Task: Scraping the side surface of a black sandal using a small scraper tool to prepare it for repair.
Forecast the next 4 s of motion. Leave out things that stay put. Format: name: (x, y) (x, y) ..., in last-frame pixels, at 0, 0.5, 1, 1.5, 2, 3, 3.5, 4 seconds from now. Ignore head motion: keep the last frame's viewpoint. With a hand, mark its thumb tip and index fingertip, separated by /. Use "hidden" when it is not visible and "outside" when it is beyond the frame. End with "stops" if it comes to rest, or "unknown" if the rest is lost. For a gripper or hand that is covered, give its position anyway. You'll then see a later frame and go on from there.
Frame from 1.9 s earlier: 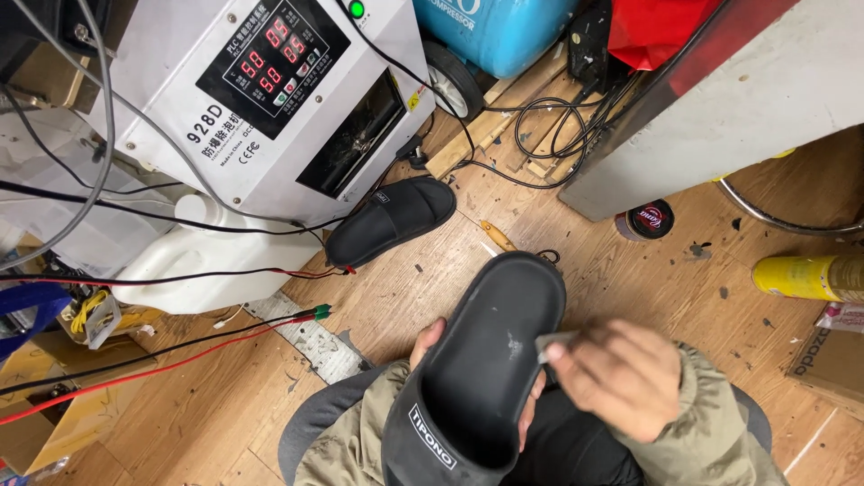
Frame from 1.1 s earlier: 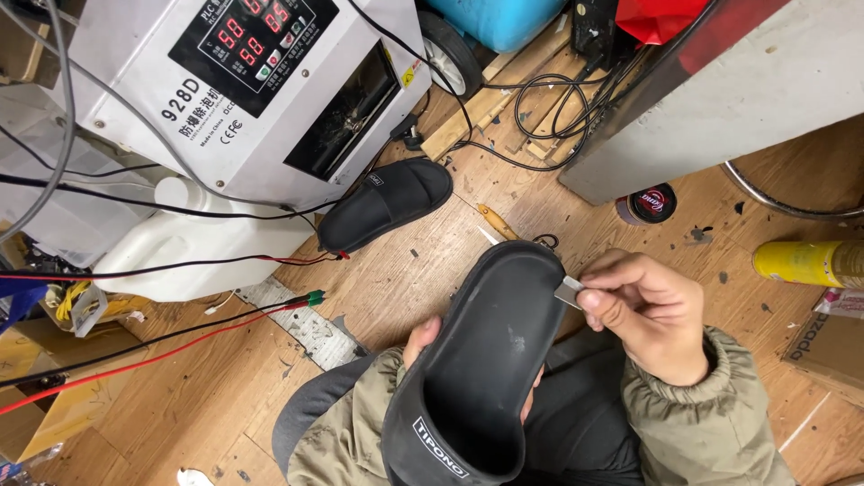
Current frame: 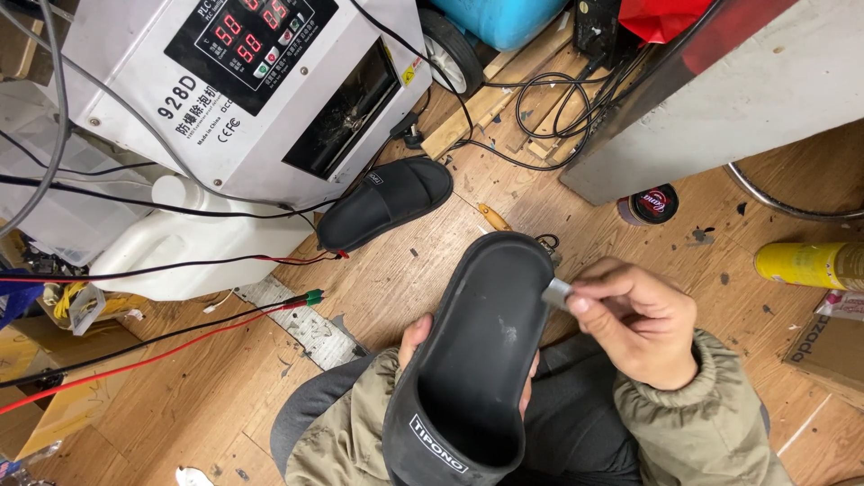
black slide sandal: (468, 359) (464, 355) (444, 356) (440, 356) (454, 350) (458, 347) (454, 348) (451, 354)
small metal scraper blade: (558, 294) (538, 299) (544, 279) (550, 285) (553, 290) (538, 306) (538, 301) (538, 312)
left hand: (424, 319)/(494, 317) (417, 302)/(500, 299) (427, 284)/(513, 310) (413, 285)/(503, 315) (411, 295)/(508, 318) (410, 297)/(507, 320) stops
right hand: (572, 303)/(569, 300) (556, 311)/(556, 301) (562, 279)/(556, 269) (572, 289)/(566, 275) (548, 310)/(550, 290) (540, 320)/(534, 332) (542, 309)/(537, 327) (537, 317)/(537, 334)

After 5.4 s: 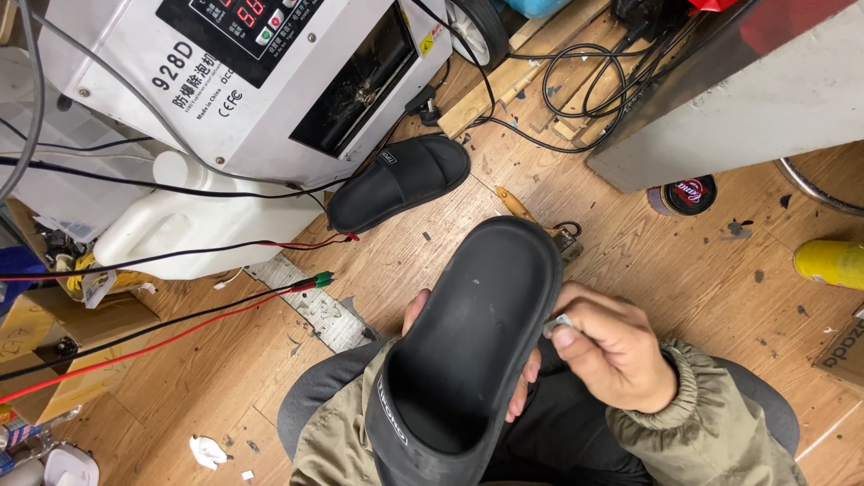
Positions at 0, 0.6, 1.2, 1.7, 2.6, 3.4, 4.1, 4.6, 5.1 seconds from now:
black slide sandal: (462, 351) (463, 352) (459, 352) (460, 356) (456, 349) (453, 375) outside outside outside
small metal scraper blade: (556, 324) (562, 316) (559, 309) (566, 307) (560, 305) (545, 358) outside (602, 475) (620, 480)
left hand: (418, 286)/(525, 327) (419, 285)/(526, 322) (421, 286)/(520, 316) (423, 285)/(520, 322) (429, 258)/(473, 260) (475, 288)/(512, 275) (464, 426)/(461, 412) outside/(501, 459) outside
right hand: (554, 332)/(559, 348) (557, 326)/(557, 345) (565, 324)/(568, 306) (574, 314)/(583, 304) (564, 309)/(561, 304) (548, 362)/(558, 364) outside outside/(615, 480) (620, 484)/(635, 483)

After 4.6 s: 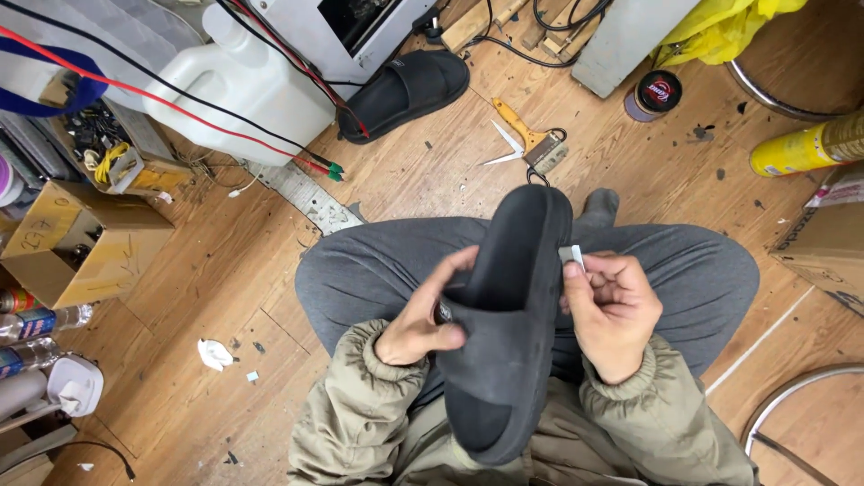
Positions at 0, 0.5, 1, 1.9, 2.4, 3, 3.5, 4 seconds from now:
black slide sandal: (504, 321) (511, 243) (487, 191) (488, 167) (490, 194) (494, 209) (498, 228) (492, 240)
small metal scraper blade: (571, 257) (584, 212) (537, 246) (530, 301) (527, 304) (533, 295) (568, 220) (561, 222)
left hand: (449, 351)/(483, 243) (472, 263)/(450, 261) (452, 212)/(415, 215) (452, 186)/(415, 198) (449, 186)/(424, 213) (452, 204)/(418, 222) (455, 217)/(419, 233) (450, 227)/(417, 239)
right hand: (573, 270)/(582, 261) (584, 215)/(596, 212) (546, 249)/(555, 244) (539, 303)/(548, 304) (531, 306)/(541, 310) (535, 299)/(548, 307) (569, 220)/(579, 228) (568, 222)/(575, 230)

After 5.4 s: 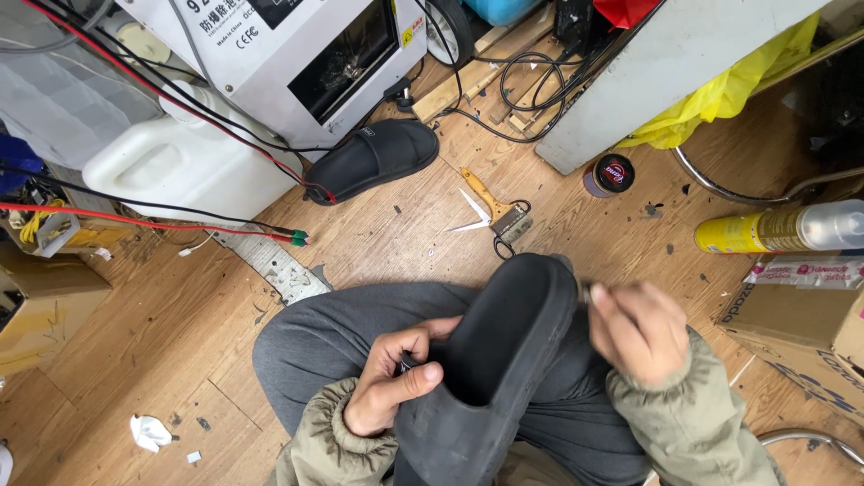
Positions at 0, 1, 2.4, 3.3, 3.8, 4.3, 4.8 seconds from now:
black slide sandal: (483, 378) (506, 310) (508, 384) (507, 376) (516, 401) (513, 406) (506, 405)
small metal scraper blade: (586, 290) (618, 316) (565, 276) (554, 373) (543, 371) (516, 418) (531, 333)
left hand: (440, 375)/(401, 376) (503, 389)/(450, 375) (492, 443)/(502, 320) (497, 435)/(500, 317) (496, 444)/(513, 335) (488, 446)/(521, 338) (480, 426)/(513, 335)
right hand: (595, 292)/(597, 293) (603, 314)/(602, 308) (582, 303)/(567, 294) (565, 374)/(562, 367) (544, 378)/(549, 376) (513, 422)/(518, 417) (547, 344)/(552, 336)

